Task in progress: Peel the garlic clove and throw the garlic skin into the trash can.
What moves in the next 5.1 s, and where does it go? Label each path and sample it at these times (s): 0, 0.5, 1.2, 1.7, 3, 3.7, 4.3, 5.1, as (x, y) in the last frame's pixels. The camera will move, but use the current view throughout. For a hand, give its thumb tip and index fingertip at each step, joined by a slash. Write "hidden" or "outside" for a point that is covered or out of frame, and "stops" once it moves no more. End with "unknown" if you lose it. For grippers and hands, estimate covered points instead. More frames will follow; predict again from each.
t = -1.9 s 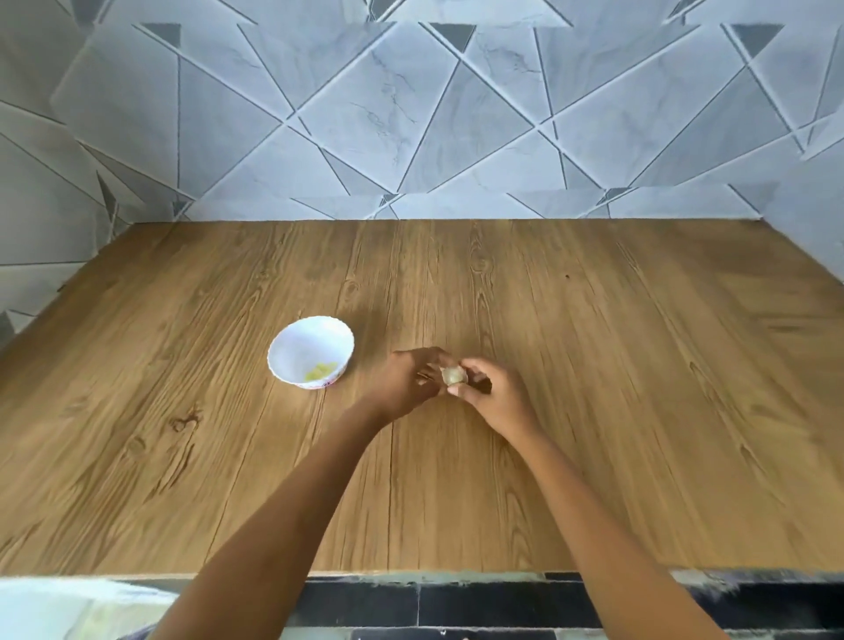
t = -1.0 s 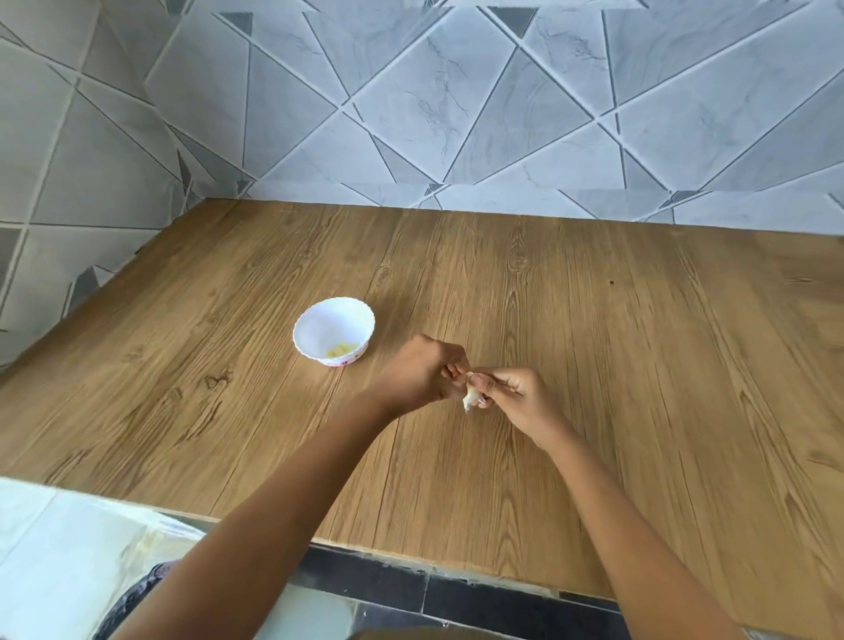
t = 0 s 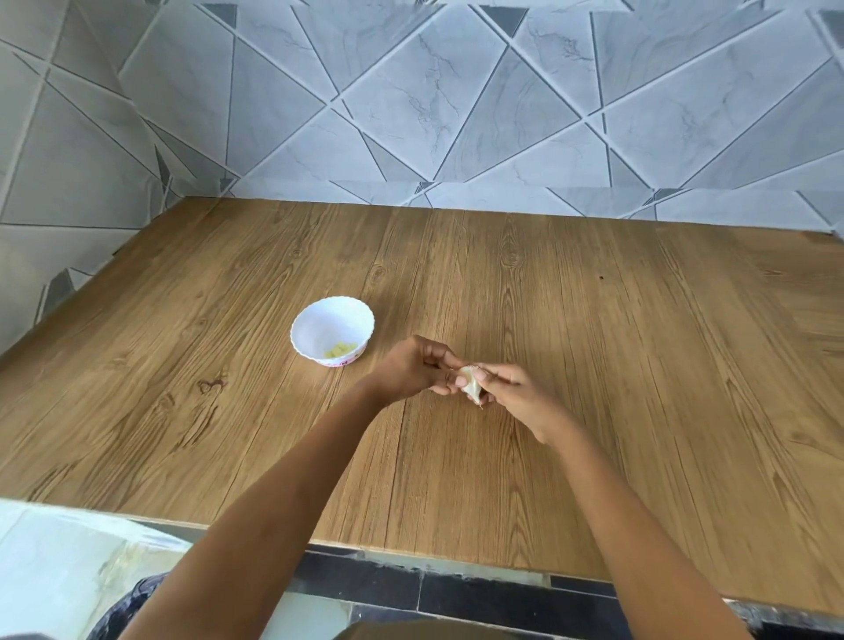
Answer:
white garlic bulb: (471, 383) (470, 383) (462, 378) (479, 354) (467, 347) stops
garlic clove: hidden hidden hidden (444, 357) (437, 352) (384, 424) (373, 456) (379, 441)
left hand: (462, 382)/(463, 372) (458, 387)/(459, 379) (447, 373)/(449, 375) (446, 355)/(447, 360) (438, 355)/(441, 361) (384, 430)/(390, 425) (377, 453)/(371, 450) (380, 440)/(383, 439)
right hand: (473, 373)/(458, 368) (469, 373)/(454, 373) (465, 367)/(452, 379) (474, 361)/(469, 339) (459, 351)/(457, 362) (432, 441)/(424, 415) (403, 459)/(421, 425) (383, 442)/(378, 449)

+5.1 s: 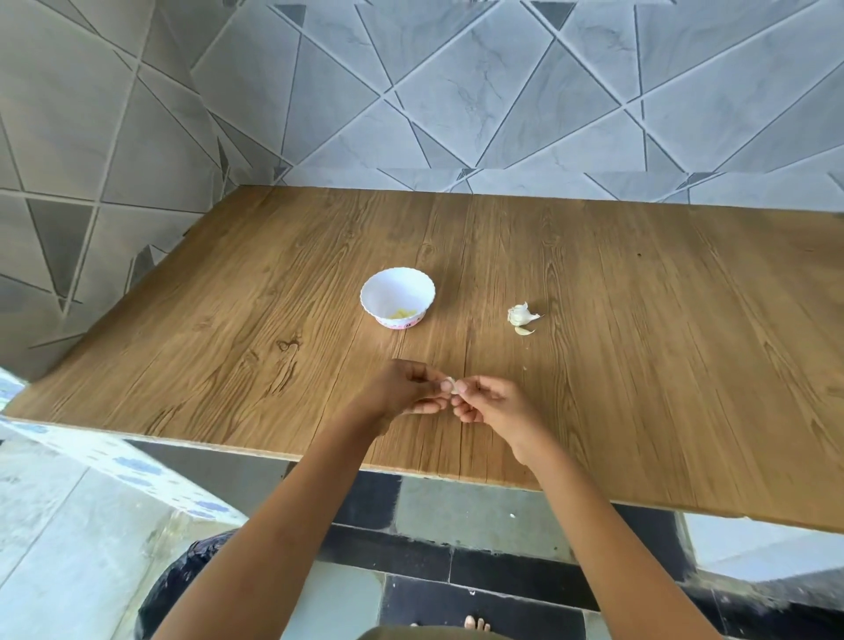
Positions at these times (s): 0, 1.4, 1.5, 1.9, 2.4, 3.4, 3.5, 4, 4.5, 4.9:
garlic clove: (450, 387) (446, 363) (446, 360) (450, 365) (448, 365) (457, 368) (456, 368) (435, 356) (449, 356) (451, 355)
left hand: (451, 386)/(452, 386) (444, 363)/(441, 358) (444, 363)/(441, 358) (445, 365)/(445, 357) (441, 365)/(442, 359) (453, 365)/(457, 365) (453, 365)/(455, 367) (426, 351)/(432, 346) (441, 357)/(445, 348) (447, 362)/(451, 347)
right hand: (454, 387)/(449, 393) (455, 367)/(452, 352) (457, 366)/(453, 349) (457, 370)/(452, 364) (457, 371)/(451, 370) (460, 374)/(462, 380) (459, 372)/(461, 379) (449, 382)/(462, 389) (449, 361)/(446, 358) (451, 357)/(449, 363)

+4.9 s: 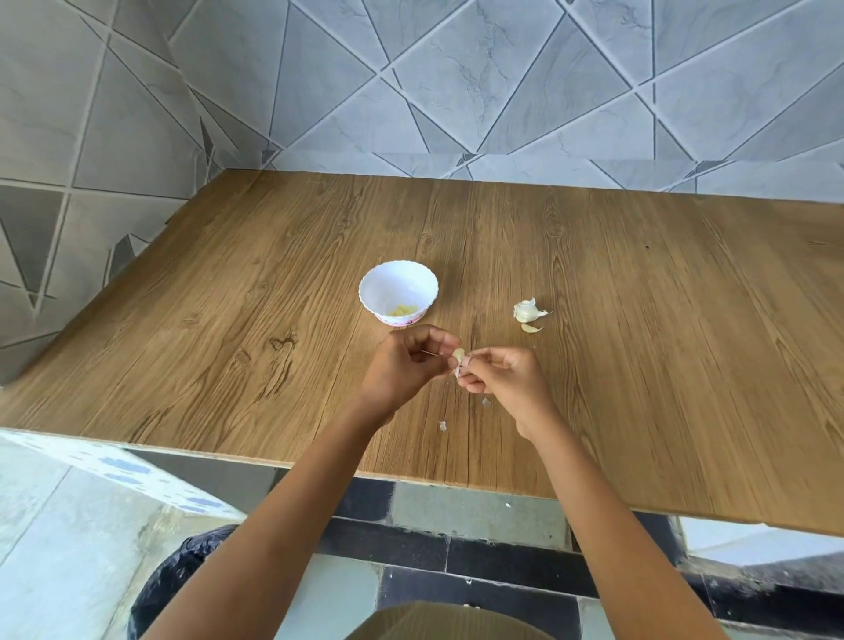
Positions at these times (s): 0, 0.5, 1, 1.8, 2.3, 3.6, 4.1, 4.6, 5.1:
garlic clove: (459, 356) (461, 366) (460, 366) (463, 371) (441, 362) (444, 373) (445, 366) (418, 361) (393, 356)
left hand: (454, 364)/(458, 348) (457, 374)/(462, 362) (452, 370)/(463, 358) (459, 364)/(461, 363) (432, 363)/(441, 357) (446, 377)/(448, 360) (443, 375)/(441, 345) (362, 350)/(377, 324) (388, 366)/(410, 358)
right hand: (458, 359)/(457, 365) (465, 367)/(461, 368) (467, 367)/(463, 371) (467, 374)/(462, 382) (473, 371)/(474, 387) (461, 378)/(471, 380) (468, 363)/(465, 360) (463, 399)/(470, 374) (484, 404)/(495, 378)

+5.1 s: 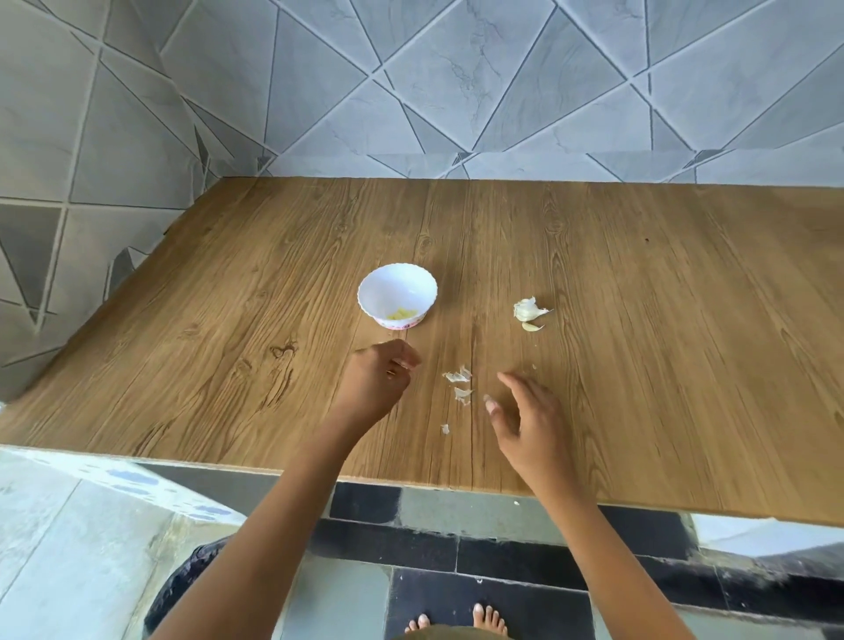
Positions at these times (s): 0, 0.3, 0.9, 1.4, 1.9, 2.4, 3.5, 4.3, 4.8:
papery garlic skin pieces: (459, 384) (468, 382) (498, 390) (528, 397) (470, 382) (460, 380) (559, 409) (542, 408) (530, 411)
left hand: (393, 369)/(414, 360) (444, 370)/(471, 355) (470, 386)/(479, 388) (510, 374)/(528, 375) (356, 336)/(364, 335) (383, 334)/(380, 337) (492, 348)/(527, 347) (428, 409)/(471, 410) (456, 428)/(475, 428)
right hand: (491, 404)/(501, 378) (511, 408)/(524, 379) (527, 376)/(519, 363) (512, 382)/(526, 375) (454, 358)/(443, 347) (448, 357)/(436, 346) (549, 379)/(539, 366) (526, 377)/(518, 363) (513, 381)/(504, 368)

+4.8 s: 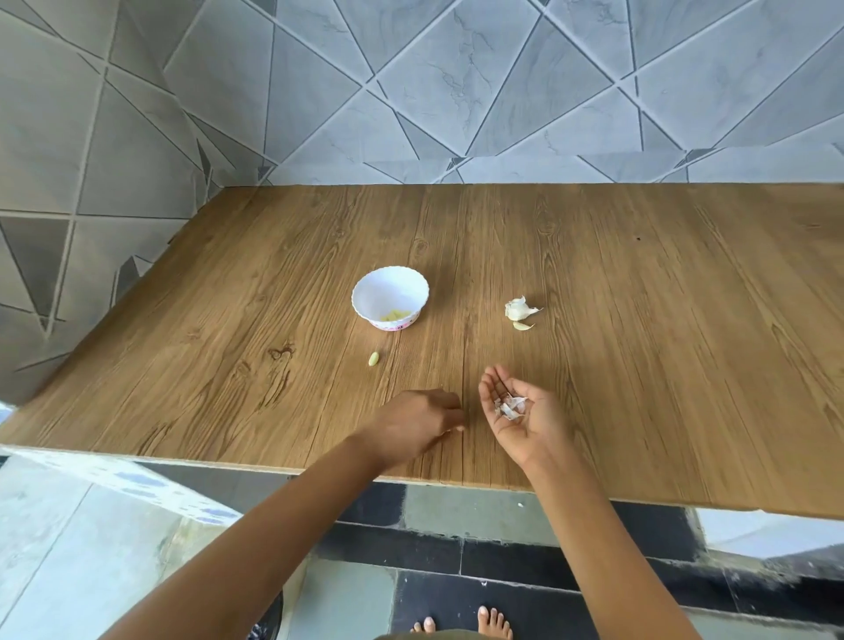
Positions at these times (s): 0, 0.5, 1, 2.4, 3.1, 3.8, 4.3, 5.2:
papery garlic skin pieces: (512, 406) (501, 397) (513, 400) (518, 402) (364, 419) (120, 596) (211, 599) hidden
left hand: (444, 426)/(462, 426) (487, 377)/(511, 379) (460, 368)/(482, 370) (502, 383)/(524, 381) (274, 432)/(272, 409) outside (191, 624)/(192, 608) (207, 605)/(211, 605)
right hand: (497, 378)/(487, 366) (488, 375)/(489, 360) (502, 374)/(495, 362) (506, 378)/(500, 366) (343, 399)/(324, 395) (104, 590)/(77, 602) (206, 573)/(217, 588) (204, 565)/(210, 583)

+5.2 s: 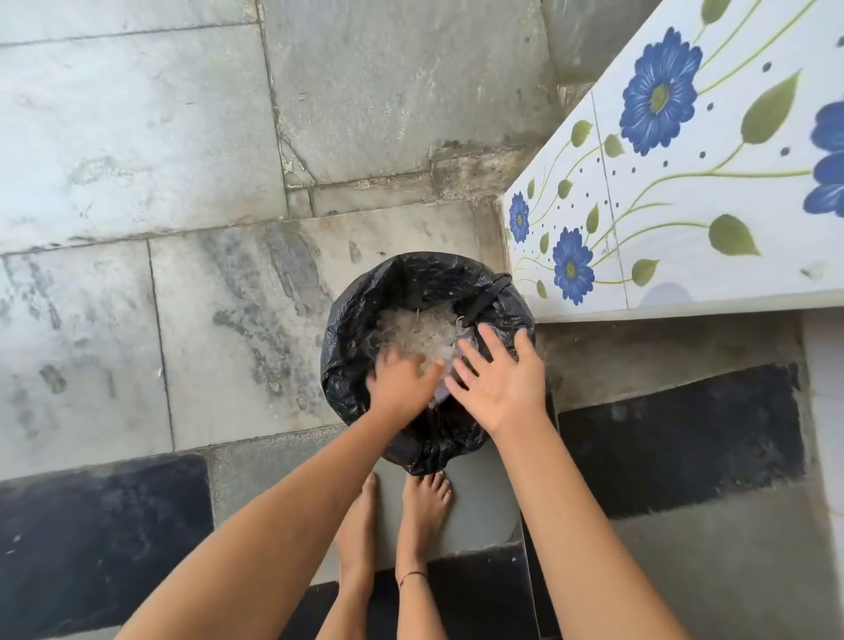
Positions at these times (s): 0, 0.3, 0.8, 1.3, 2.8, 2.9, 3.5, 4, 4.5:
left hand: (442, 351)/(435, 336) (471, 360)/(473, 339) unknown

